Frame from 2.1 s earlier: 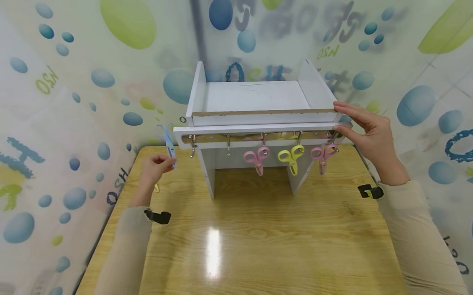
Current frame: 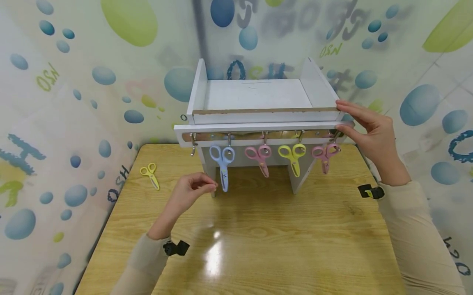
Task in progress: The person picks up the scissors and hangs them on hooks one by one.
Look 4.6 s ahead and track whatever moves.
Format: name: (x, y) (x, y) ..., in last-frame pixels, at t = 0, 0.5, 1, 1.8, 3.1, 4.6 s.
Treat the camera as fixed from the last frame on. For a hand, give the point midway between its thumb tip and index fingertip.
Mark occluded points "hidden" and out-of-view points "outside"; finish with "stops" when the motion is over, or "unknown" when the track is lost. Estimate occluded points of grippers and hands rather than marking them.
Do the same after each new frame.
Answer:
left hand: (212, 186) (197, 179) (175, 173) (144, 169) (143, 186) (151, 183)

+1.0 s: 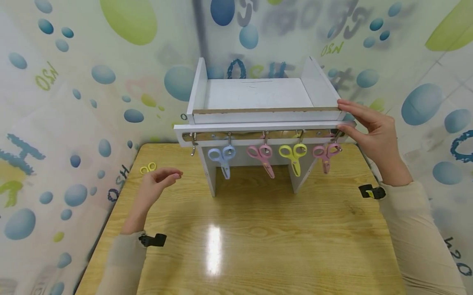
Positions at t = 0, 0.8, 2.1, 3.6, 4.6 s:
left hand: (175, 173) (144, 169) (143, 185) (151, 183) unknown

